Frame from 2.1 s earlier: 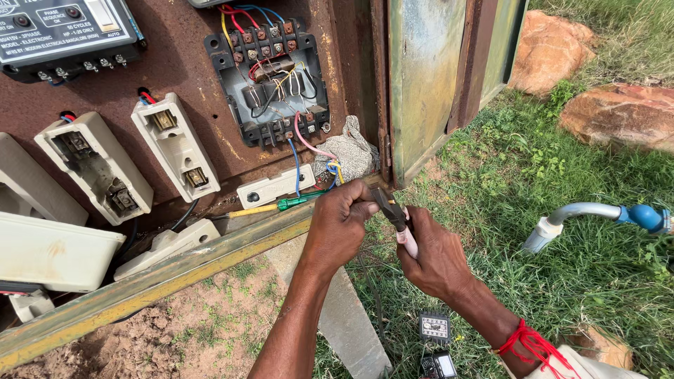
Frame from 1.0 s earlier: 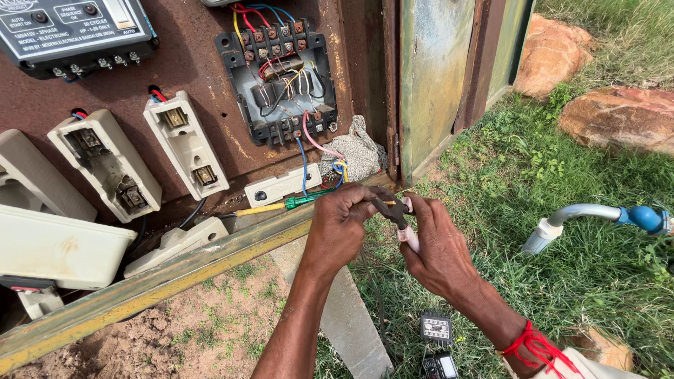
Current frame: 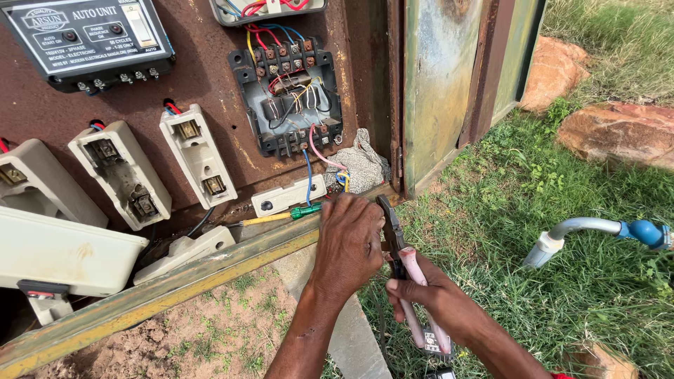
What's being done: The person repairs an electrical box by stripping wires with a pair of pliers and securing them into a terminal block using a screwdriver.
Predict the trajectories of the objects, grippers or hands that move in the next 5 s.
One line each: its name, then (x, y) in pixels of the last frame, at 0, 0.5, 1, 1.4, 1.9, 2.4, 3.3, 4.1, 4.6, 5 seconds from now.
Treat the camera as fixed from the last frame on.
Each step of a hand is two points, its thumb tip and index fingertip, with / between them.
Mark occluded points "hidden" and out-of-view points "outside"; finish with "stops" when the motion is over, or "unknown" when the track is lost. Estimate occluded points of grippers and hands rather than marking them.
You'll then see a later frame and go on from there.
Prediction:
pink-handled pliers: (405, 260) (382, 212) (390, 208) (419, 230) (409, 226) (358, 296) (443, 280) (419, 267) (398, 249) (386, 237)
yellow wire: (348, 187) (363, 199) hidden hidden hidden (401, 172) (394, 201) (381, 200) (380, 192) (375, 190)
left hand: (372, 229)/(379, 219) (364, 208)/(355, 180) (392, 187)/(368, 201) (381, 201)/(364, 202) (387, 183)/(365, 199) (377, 225)/(380, 190) (383, 209)/(387, 195) (386, 203)/(396, 197) (378, 199)/(382, 197) (361, 199)/(369, 188)
right hand: (393, 283)/(388, 272) (365, 222)/(368, 198) (367, 203)/(381, 224) (358, 220)/(375, 226) (359, 213)/(375, 231) (336, 292)/(365, 304) (410, 201)/(409, 218) (403, 302)/(394, 269) (391, 285)/(390, 247) (373, 284)/(386, 231)

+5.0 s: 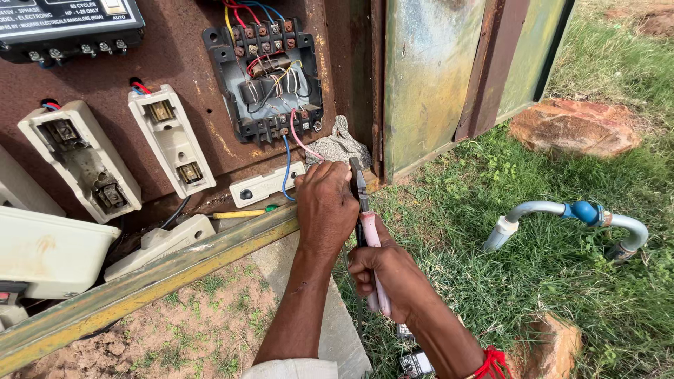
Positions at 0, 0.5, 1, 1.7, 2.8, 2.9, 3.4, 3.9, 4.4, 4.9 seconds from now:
pink-handled pliers: (366, 223) (372, 230) (370, 224) (374, 224) (383, 231) (379, 231) (371, 219) (374, 232) (387, 225) (385, 241)
yellow wire: (354, 176) (348, 172) (348, 173) (348, 175) (349, 178) (349, 180) (348, 182) (339, 178) (342, 188) (319, 170)
left hand: (341, 186)/(348, 175) (341, 183)/(345, 173) (336, 184)/(345, 168) (335, 195)/(348, 173) (341, 191)/(347, 175) (339, 197)/(347, 181) (337, 196)/(346, 182) (343, 182)/(348, 178) (340, 195)/(344, 197) (347, 211)/(353, 194)
right hand: (355, 270)/(365, 218) (361, 271)/(364, 217) (361, 268)/(359, 219) (368, 271)/(362, 236) (374, 273)/(365, 234) (373, 274)/(369, 229) (365, 259)/(359, 220) (371, 282)/(361, 218) (378, 263)/(367, 219) (382, 277)/(384, 229)

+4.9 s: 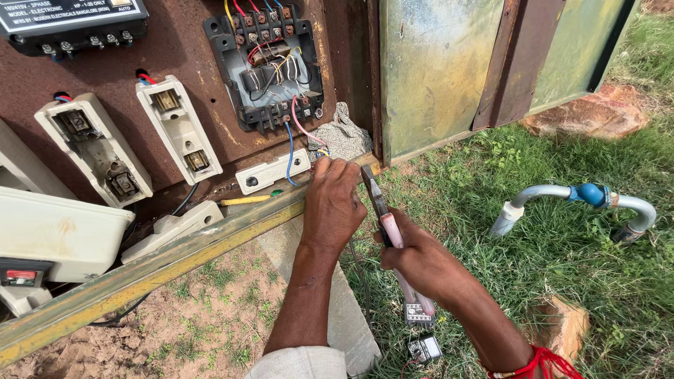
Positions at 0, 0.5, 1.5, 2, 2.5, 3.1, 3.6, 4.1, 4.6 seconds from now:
pink-handled pliers: (388, 224) (382, 215) (376, 210) (378, 222) (410, 211) (418, 208) (425, 242) (416, 239) (415, 230)
left hand: (351, 195)/(356, 178) (342, 190)/(352, 170) (338, 179)/(344, 170) (335, 182)/(344, 176) (342, 194)/(358, 182) (337, 203)/(353, 199) (332, 213)/(351, 200) stops
right hand: (384, 259)/(387, 213) (373, 248)/(374, 213) (370, 241)/(361, 211) (377, 255)/(365, 226) (415, 247)/(395, 207) (440, 226)/(406, 186) (428, 269)/(413, 259) (440, 267)/(408, 259) (430, 253)/(396, 245)

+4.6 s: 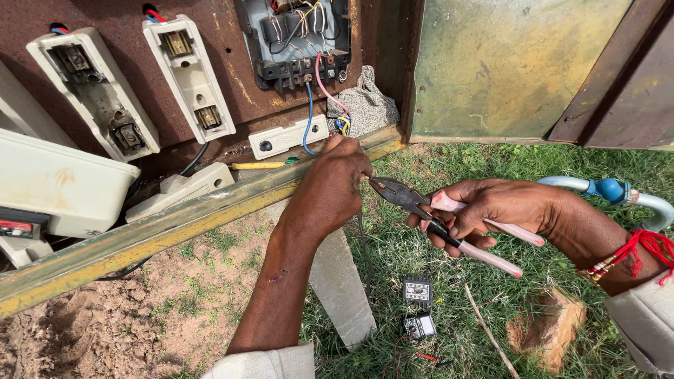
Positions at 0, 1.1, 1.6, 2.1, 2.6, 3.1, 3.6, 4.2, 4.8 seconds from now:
pink-handled pliers: (439, 214) (435, 221) (456, 240) (434, 225) (458, 237) (433, 219) (449, 223) (438, 227) (429, 212)
left hand: (347, 185)/(369, 175) (353, 183)/(367, 178) (354, 185)/(370, 176) (355, 184)/(368, 181) (357, 187)/(370, 184) (351, 186)/(368, 178) (352, 187)/(372, 180) (356, 184)/(370, 181) (367, 156)/(373, 149)
right hand: (453, 241)/(415, 227) (446, 246)/(410, 236) (464, 252)/(443, 248) (445, 248)/(420, 239) (458, 246)/(458, 260) (432, 237)/(418, 216) (458, 248)/(436, 206) (448, 255)/(419, 235) (428, 230)/(419, 176)

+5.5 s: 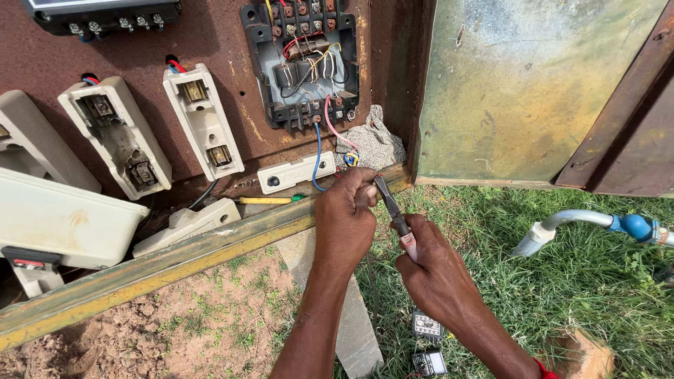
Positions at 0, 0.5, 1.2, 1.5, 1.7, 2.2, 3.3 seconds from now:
pink-handled pliers: (404, 234) (410, 218) (397, 229) (411, 234) (402, 239) (412, 227) (447, 247)
yellow wire: (354, 163) (354, 158) (355, 163) (354, 161) (353, 160) (354, 164) (354, 177)
left hand: (371, 188)/(379, 174) (371, 191)/(371, 160) (367, 198)/(369, 163) (371, 193)/(369, 167) (372, 192)/(370, 165) (372, 196)/(370, 166) (365, 219)/(381, 202)
right hand: (403, 259)/(399, 223) (400, 241)/(396, 214) (395, 247)/(391, 233) (404, 260)/(391, 226) (391, 265)/(387, 243) (398, 250)/(395, 224) (450, 267)/(434, 219)

